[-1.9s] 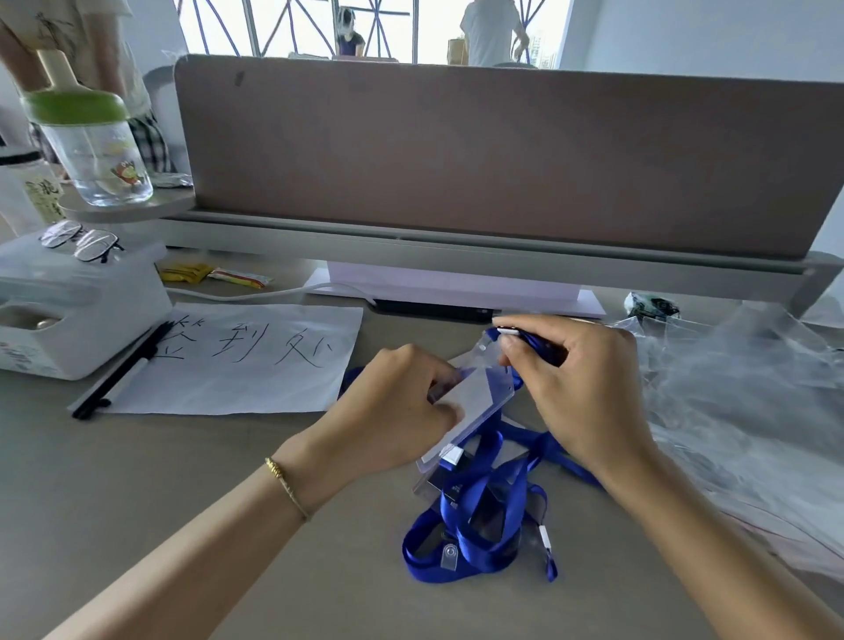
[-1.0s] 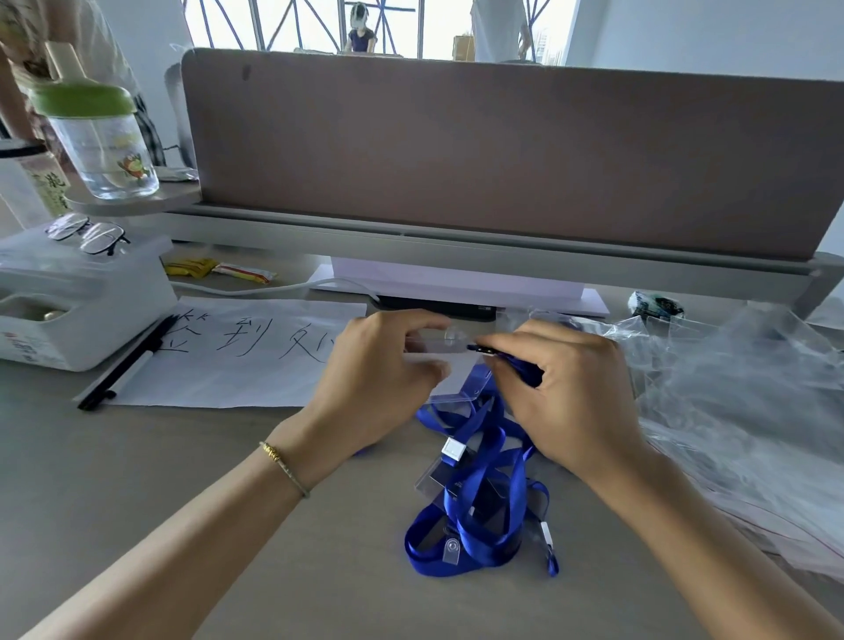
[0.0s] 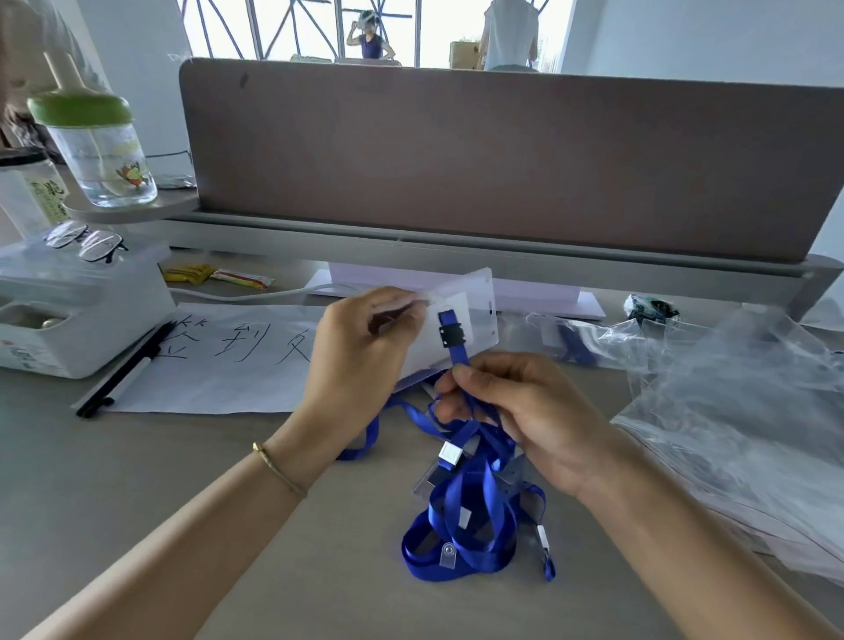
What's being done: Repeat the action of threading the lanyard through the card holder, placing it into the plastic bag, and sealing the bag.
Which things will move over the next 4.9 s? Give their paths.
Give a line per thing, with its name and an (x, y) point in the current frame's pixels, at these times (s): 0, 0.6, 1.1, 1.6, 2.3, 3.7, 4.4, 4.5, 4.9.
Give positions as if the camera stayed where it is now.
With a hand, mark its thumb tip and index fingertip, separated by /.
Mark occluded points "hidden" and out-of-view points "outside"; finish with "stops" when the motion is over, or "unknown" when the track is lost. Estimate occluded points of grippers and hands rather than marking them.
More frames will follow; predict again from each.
clear card holder with white card: (446, 323) (411, 299) (442, 487) (424, 379) (397, 303) (468, 346) (660, 380) (728, 411) outside
blue lanyard with black buckle: (472, 396) (446, 375) (434, 476) (451, 382) (410, 366) (456, 335) (662, 364) (734, 388) outside
clear zip plastic bag: (745, 420) (745, 420) (745, 420) (745, 420) (745, 420) (745, 420) (745, 420) (745, 420) (709, 409)
left hand: (416, 308)/(436, 305) (378, 283)/(387, 281) (459, 423)/(447, 429) (404, 333)/(405, 355) (370, 290)/(374, 290) (431, 329)/(449, 343) (567, 380)/(599, 382) (617, 390)/(647, 393) (652, 442)/(661, 418)
right hand: (460, 373)/(439, 388) (453, 394)/(471, 429) (468, 405)/(500, 422) (472, 353)/(491, 401) (443, 410)/(472, 451) (472, 355)/(480, 409) (699, 381)/(699, 421) (778, 410)/(781, 454) outside

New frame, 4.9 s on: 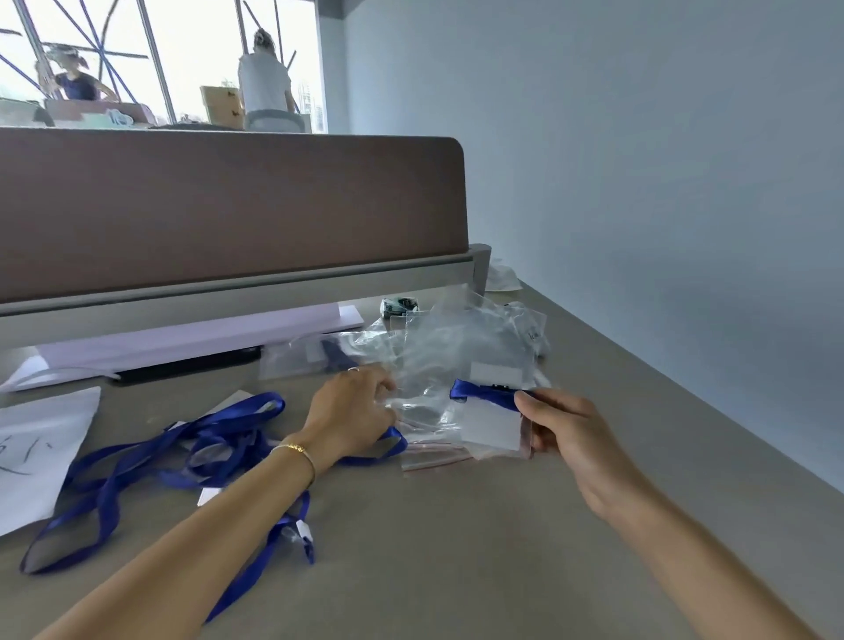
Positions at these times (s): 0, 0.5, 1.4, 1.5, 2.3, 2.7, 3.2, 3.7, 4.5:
clear card holder with white card: (493, 409) (504, 432) (491, 408) (491, 407) (476, 410) (526, 539) (522, 598) hidden hidden
blue lanyard with black buckle: (485, 393) (501, 424) (500, 403) (499, 403) (491, 422) (571, 609) outside (531, 635) (531, 635)
clear zip plastic bag: (462, 369) (482, 379) (484, 387) (483, 385) (480, 343) (542, 390) (541, 552) (545, 546) (545, 546)
left hand: (391, 411)/(396, 390) (441, 395)/(446, 398) (460, 409)/(469, 407) (457, 405)/(469, 400) (404, 245)/(385, 223) (365, 91)/(389, 128) (458, 404)/(476, 376) (490, 555)/(490, 553) (490, 563)/(484, 506)
right hand: (516, 397)/(515, 427) (526, 427)/(535, 435) (569, 408)/(589, 416) (565, 403)/(577, 381) (609, 264)/(592, 253) (789, 217)/(729, 201) (589, 428)/(576, 391) (522, 548)/(517, 552) (510, 564)/(490, 491)

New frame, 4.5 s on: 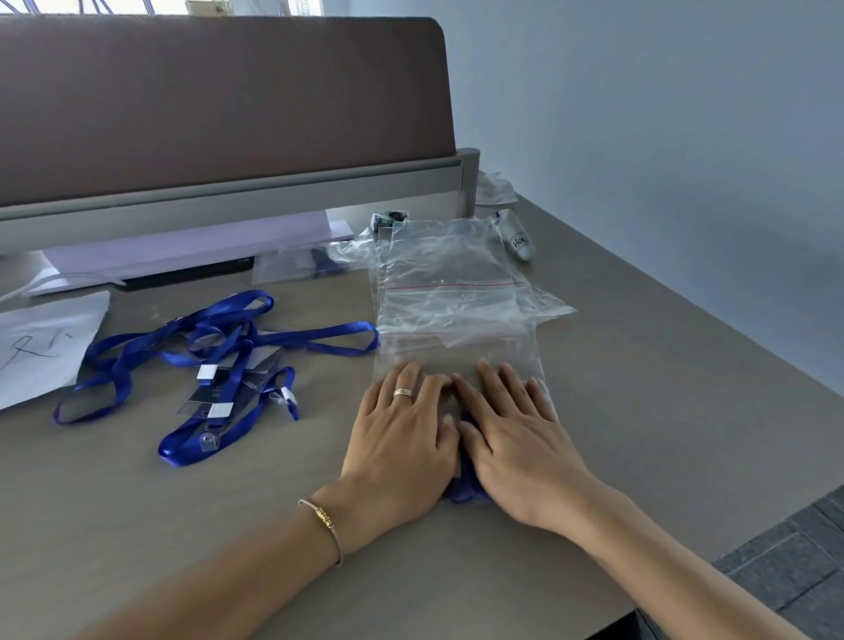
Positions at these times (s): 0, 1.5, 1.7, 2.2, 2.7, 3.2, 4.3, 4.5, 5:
clear card holder with white card: hidden (490, 463) (490, 463) (486, 447) (482, 434) (481, 433) (475, 429) stops
blue lanyard with black buckle: (464, 482) (464, 482) (464, 482) (481, 423) (479, 408) (477, 409) (472, 409) (471, 410) (468, 415)
clear zip plastic bag: (462, 367) (462, 367) (465, 356) (445, 310) (446, 297) (446, 307) (440, 319) (440, 322) (439, 332)
left hand: (445, 416)/(449, 378) (409, 313)/(407, 313) (384, 301)/(384, 294) (388, 268)/(391, 268) (393, 275)/(394, 245) (386, 271)/(388, 251) (387, 262)/(390, 259) (384, 261)/(387, 256) (375, 259)/(378, 254)
right hand: (462, 414)/(455, 366) (464, 317)/(468, 314) (477, 304)/(473, 313) (414, 279)/(411, 272) (402, 273)/(403, 276) (400, 272)/(405, 273) (407, 256)/(409, 257) (410, 258)/(417, 256) (420, 259)/(427, 255)

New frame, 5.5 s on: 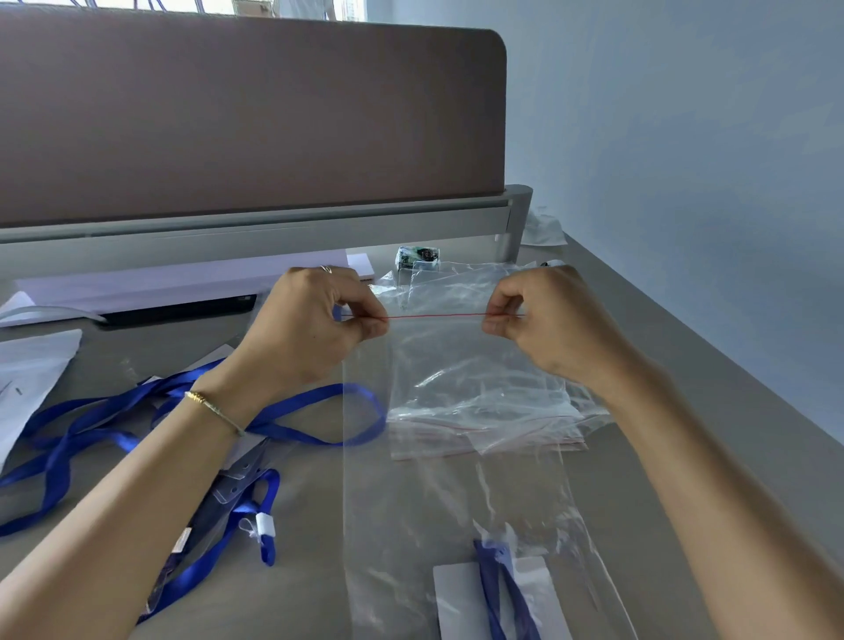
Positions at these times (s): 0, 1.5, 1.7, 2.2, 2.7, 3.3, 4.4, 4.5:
clear card holder with white card: (498, 602) (485, 577) (485, 577) (484, 603) (473, 508) (471, 515) (489, 532) (489, 529)
blue lanyard with black buckle: (501, 596) (487, 593) (487, 593) (490, 613) (470, 508) (468, 511) (492, 538) (493, 535)
clear zip plastic bag: (468, 468) (470, 509) (470, 509) (465, 519) (461, 482) (465, 481) (489, 520) (488, 519)
left hand: (382, 326)/(387, 324) (406, 310)/(428, 297) (445, 465)/(459, 463) outside/(485, 585) (389, 496)/(419, 514) (453, 575)/(455, 474) (442, 580)/(439, 516) (442, 613)/(440, 518)
right hand: (480, 327)/(488, 325) (534, 324)/(507, 315) (529, 489)/(509, 486) outside/(521, 593) (542, 485)/(505, 473) (516, 577)/(481, 480) (539, 614)/(515, 518) (557, 613)/(510, 512)

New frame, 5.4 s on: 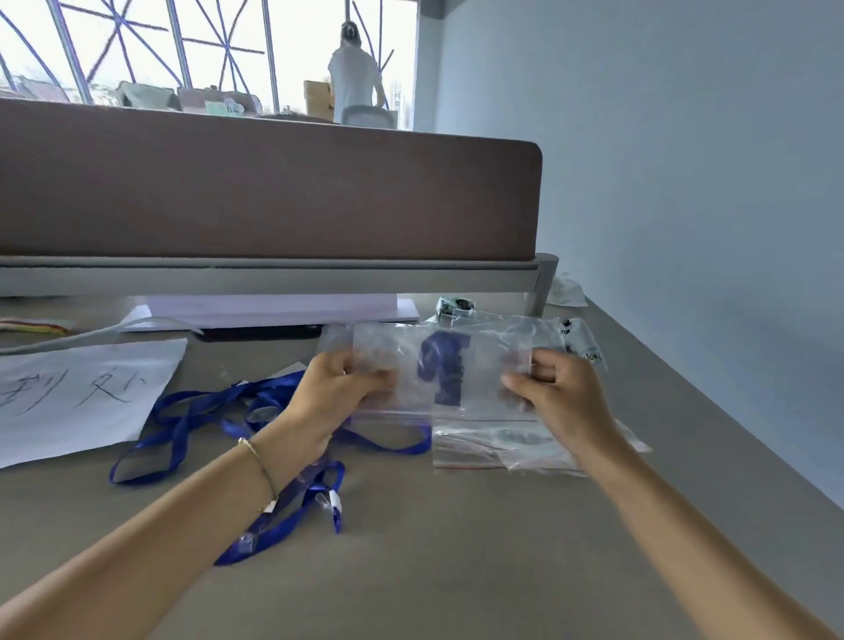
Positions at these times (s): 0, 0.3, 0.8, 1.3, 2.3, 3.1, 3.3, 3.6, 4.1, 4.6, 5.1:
clear card holder with white card: (446, 369) (391, 335) (378, 327) stops
blue lanyard with black buckle: (446, 366) (391, 331) (378, 325) stops
clear zip plastic bag: (438, 372) (389, 335) (377, 324) (357, 331) stops
clear card holder with white and gray-blue cards: hidden hidden (282, 425) (282, 425) (258, 438) (279, 409) (267, 404) (268, 407) (258, 398) (262, 372) (251, 385)
blue lanyard with white buckle: (283, 525) (283, 525) (283, 525) (283, 525) (283, 525) (283, 525) (283, 525) (216, 520) (201, 454) (216, 442) (227, 444)
left hand: (396, 375)/(393, 369) (344, 339)/(322, 299) (337, 327)/(343, 326) (310, 329)/(328, 327) (238, 437)/(232, 431) (265, 399)/(256, 410) (250, 387)/(243, 403) (254, 392)/(252, 394) (240, 400)/(268, 383) (231, 372)/(251, 347) (237, 376)/(250, 339)
right hand: (504, 377)/(503, 365) (451, 341)/(450, 321) (422, 326)/(415, 318) (411, 332)/(401, 321) (282, 467)/(307, 451) (327, 361)/(324, 359) (302, 488)/(316, 475) (324, 486)/(313, 484) (267, 352)/(257, 381) (276, 346)/(272, 375) (264, 348)/(257, 384)

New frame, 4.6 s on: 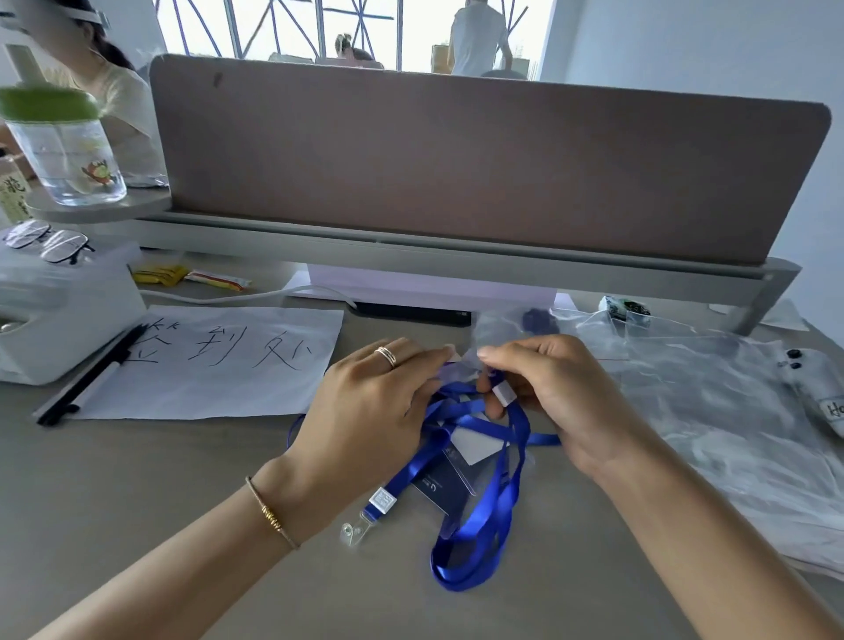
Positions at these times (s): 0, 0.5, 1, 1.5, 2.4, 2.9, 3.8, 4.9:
clear card holder with white and gray-blue cards: (448, 373) (437, 387) (418, 349) (398, 327) (410, 561) (399, 421) (389, 423) (454, 358)
blue lanyard with white buckle: (491, 501) (492, 503) (472, 455) (451, 411) (442, 504) (440, 403) (373, 416) (446, 354)
left hand: (426, 372)/(450, 348) (433, 378)/(453, 339) (404, 344)/(413, 351) (366, 327)/(383, 320) (436, 495)/(414, 491) (383, 367)/(398, 388) (395, 396)/(394, 394) (421, 345)/(413, 382)
right hand: (480, 351)/(481, 388) (468, 352)/(462, 395) (453, 375)/(440, 398) (437, 401)/(437, 428) (460, 435)/(501, 454) (457, 403)/(481, 444) (464, 415)/(496, 455) (458, 364)/(456, 415)

